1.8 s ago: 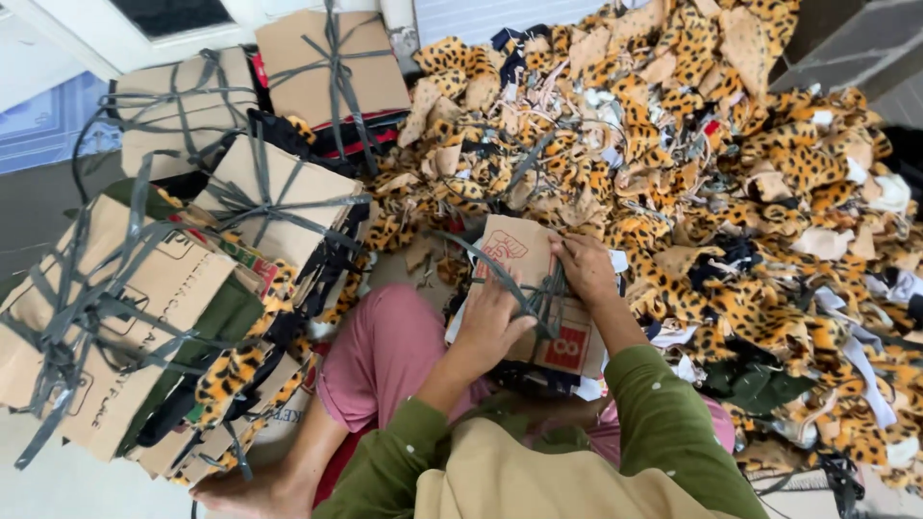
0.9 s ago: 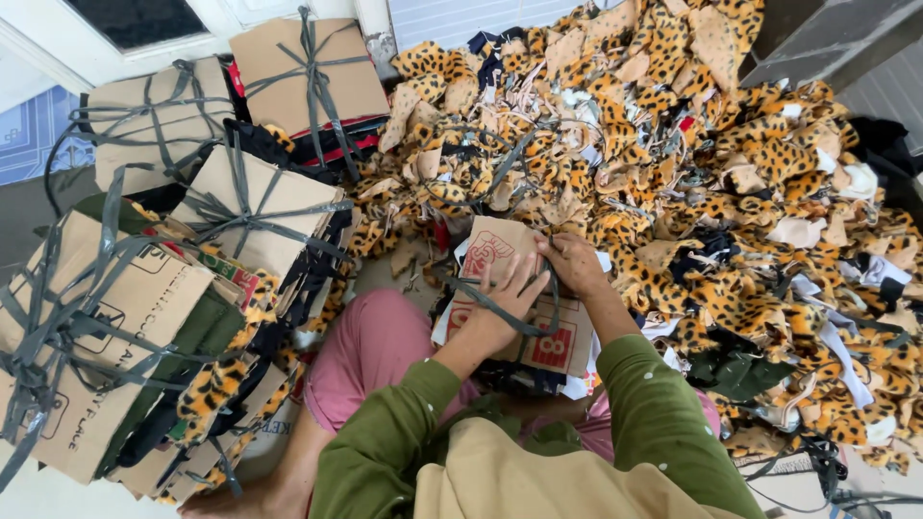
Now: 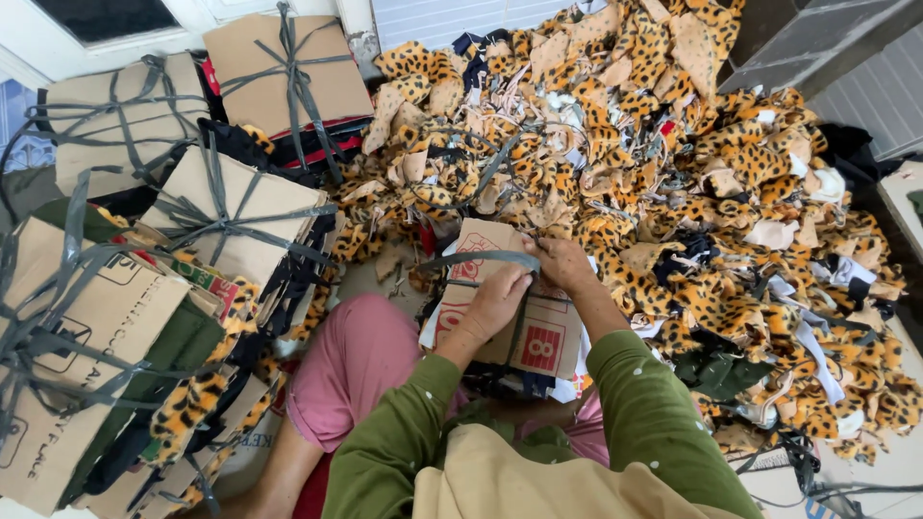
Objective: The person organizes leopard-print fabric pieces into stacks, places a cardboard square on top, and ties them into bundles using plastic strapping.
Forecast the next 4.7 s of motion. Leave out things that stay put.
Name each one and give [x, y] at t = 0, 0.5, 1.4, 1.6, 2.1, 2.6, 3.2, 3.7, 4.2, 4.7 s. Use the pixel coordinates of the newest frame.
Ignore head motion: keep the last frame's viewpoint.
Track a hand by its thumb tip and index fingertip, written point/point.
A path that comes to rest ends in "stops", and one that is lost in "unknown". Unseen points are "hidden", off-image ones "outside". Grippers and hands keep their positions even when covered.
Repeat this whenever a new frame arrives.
fabric bundle with red-printed cardboard: [508, 306] [508, 307] [513, 290] [511, 306] [512, 321] [500, 325] [508, 326] stops
dark gray plastic strap: [522, 268] [526, 267] [521, 278] [522, 296] [538, 272] [505, 305] [508, 311] [511, 312] [522, 314] [527, 311]
left hand: [531, 278]/[532, 274] [524, 261]/[534, 267] [505, 263]/[512, 264] [496, 266]/[497, 265] [557, 274]/[554, 275] [504, 327]/[503, 307] [524, 363]/[514, 317] [519, 341]/[503, 311] [506, 326]/[502, 309] [515, 318]/[502, 311]
right hand: [524, 247]/[534, 253] [532, 246]/[541, 286] [566, 215]/[557, 234] [562, 278]/[561, 310] [512, 326]/[514, 321] [492, 297]/[500, 310] [478, 284]/[491, 290] [523, 299]/[508, 290] [572, 329]/[572, 325] [559, 354]/[559, 348]

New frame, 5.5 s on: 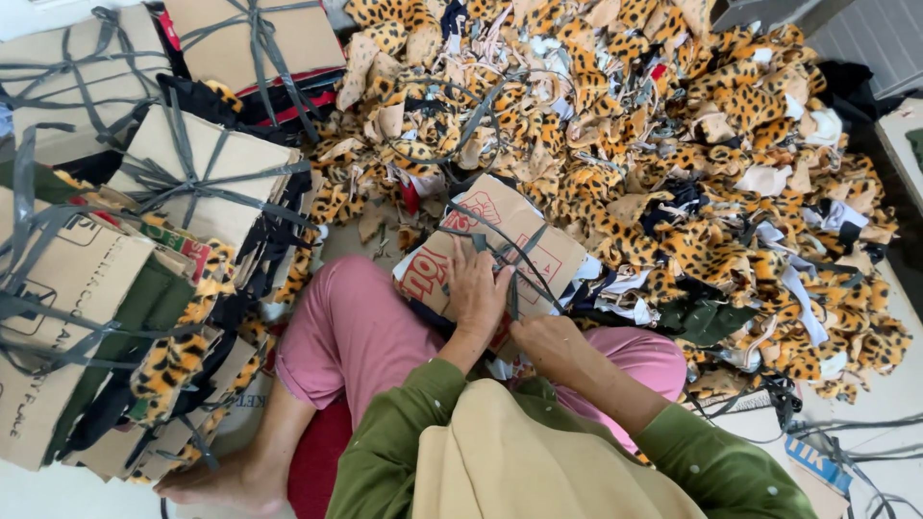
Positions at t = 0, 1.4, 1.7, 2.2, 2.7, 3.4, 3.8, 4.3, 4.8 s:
fabric bundle with red-printed cardboard: [492, 262] [491, 265] [494, 267] [484, 272] [474, 281] [464, 275] [441, 268] [477, 269] [495, 271]
dark gray plastic strap: [513, 262] [504, 262] [508, 268] [494, 270] [454, 291] [471, 307] [461, 283] [453, 268] [495, 276]
left hand: [514, 271]/[493, 269] [508, 267]/[488, 271] [514, 274]/[492, 272] [488, 270]/[469, 280] [414, 318]/[402, 328] [430, 325]/[421, 332] [457, 317]/[456, 315] [475, 300]/[467, 292] [491, 293]/[482, 286]
right hand: [521, 342]/[521, 339] [516, 293]/[514, 282] [512, 301]/[510, 290] [578, 349]/[571, 345] [587, 310]/[591, 308] [511, 199]/[499, 194] [371, 218]/[362, 225] [460, 311]/[449, 314] [517, 334]/[517, 311]

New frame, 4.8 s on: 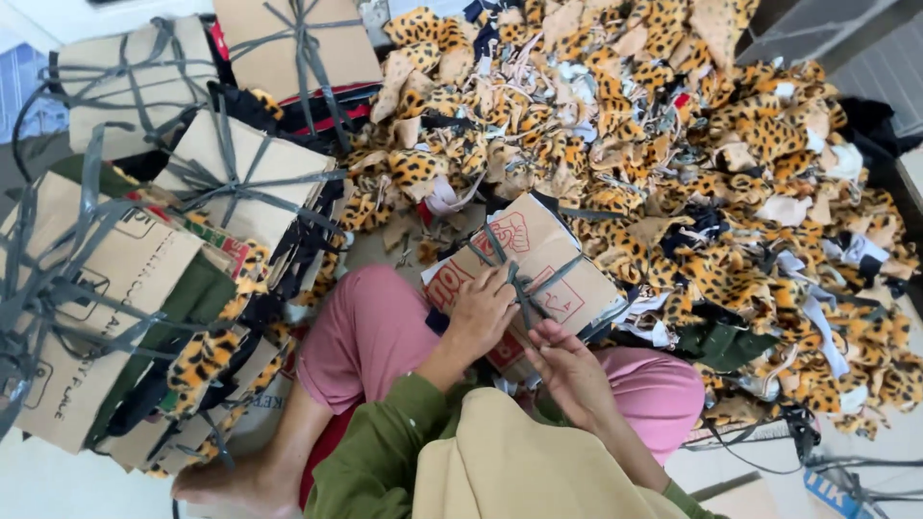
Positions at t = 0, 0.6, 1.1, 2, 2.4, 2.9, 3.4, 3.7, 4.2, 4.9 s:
fabric bundle with red-printed cardboard: [522, 285] [523, 281] [524, 274] [514, 270] [510, 268] [535, 257] [529, 249] [521, 254] stops
dark gray plastic strap: [522, 291] [536, 263] [550, 261] [532, 249] [533, 255] [571, 229] [560, 233] [537, 246] stops
left hand: [518, 308]/[509, 300] [535, 265]/[523, 265] [550, 251]/[539, 252] [533, 256]/[524, 259] [531, 260]/[525, 261] [561, 242]/[556, 236] [539, 228]/[531, 217] [522, 260]/[519, 240] [528, 247]/[518, 232] [530, 243]/[541, 246]
right hand: [542, 350]/[543, 327] [541, 277]/[557, 239] [563, 277]/[555, 265] [535, 259]/[534, 262] [537, 248]/[551, 246] [591, 203]/[602, 207] [594, 211]/[603, 213] [553, 239]/[545, 235] [543, 241]/[544, 237] [579, 211]/[584, 208]

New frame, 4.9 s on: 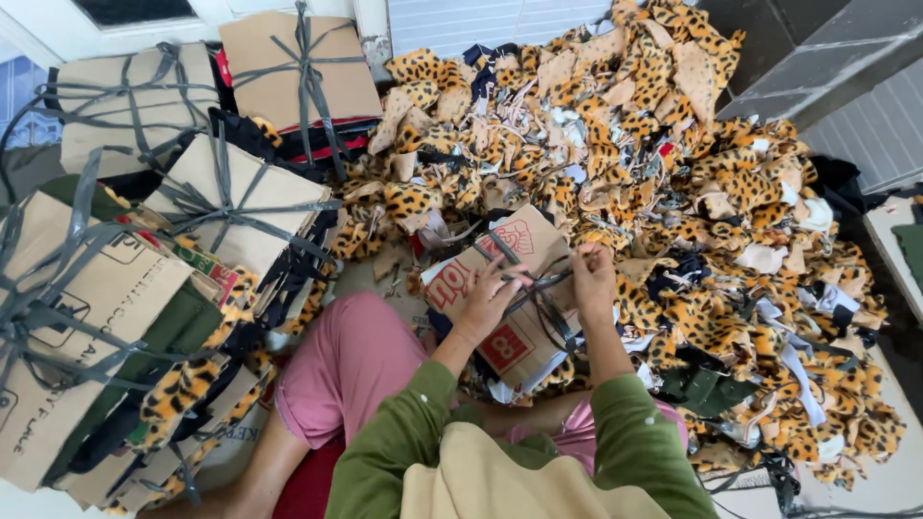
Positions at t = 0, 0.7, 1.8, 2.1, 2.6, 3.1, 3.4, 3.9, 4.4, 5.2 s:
fabric bundle with red-printed cardboard: [512, 298] [529, 284] [521, 292] [520, 292] [516, 290] [516, 293] [514, 293] [511, 294] [516, 296] [518, 306]
dark gray plastic strap: [535, 284] [563, 265] [543, 280] [537, 271] [535, 273] [542, 279] [535, 277] [540, 271] [530, 272] [542, 285]
left hand: [522, 283]/[533, 286] [558, 278]/[558, 274] [533, 282]/[534, 278] [532, 274]/[525, 281] [533, 276]/[525, 277] [531, 284]/[535, 274] [537, 280]/[540, 275] [531, 271]/[535, 268] [529, 274]/[531, 270] [540, 284]/[535, 278]
right hand: [571, 253]/[576, 250] [594, 217]/[596, 216] [564, 296]/[583, 284] [536, 269]/[543, 279] [537, 278]/[542, 272] [544, 277]/[551, 280] [540, 281]/[536, 276] [537, 263]/[548, 264] [532, 280]/[533, 269] [540, 278]/[541, 273]

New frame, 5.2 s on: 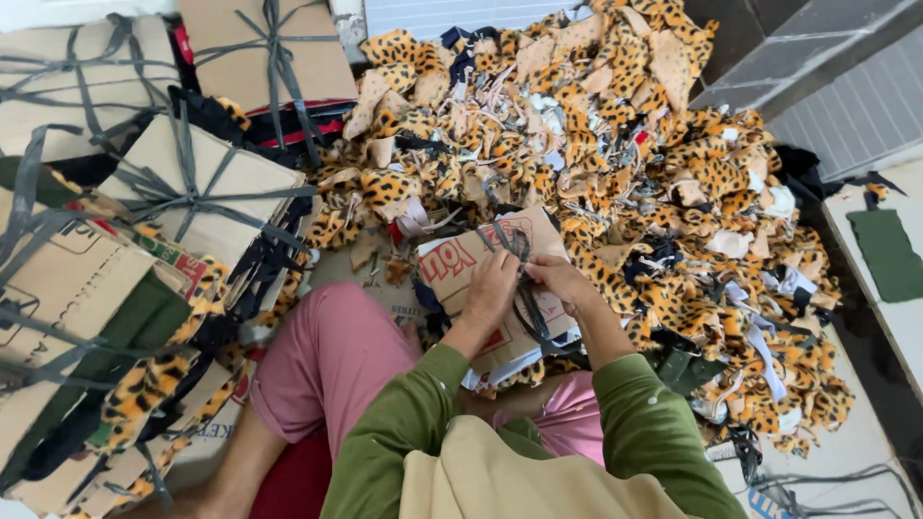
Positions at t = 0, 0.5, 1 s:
right hand: [520, 267]/[521, 262] [529, 270]/[533, 260] [557, 254]/[558, 248]

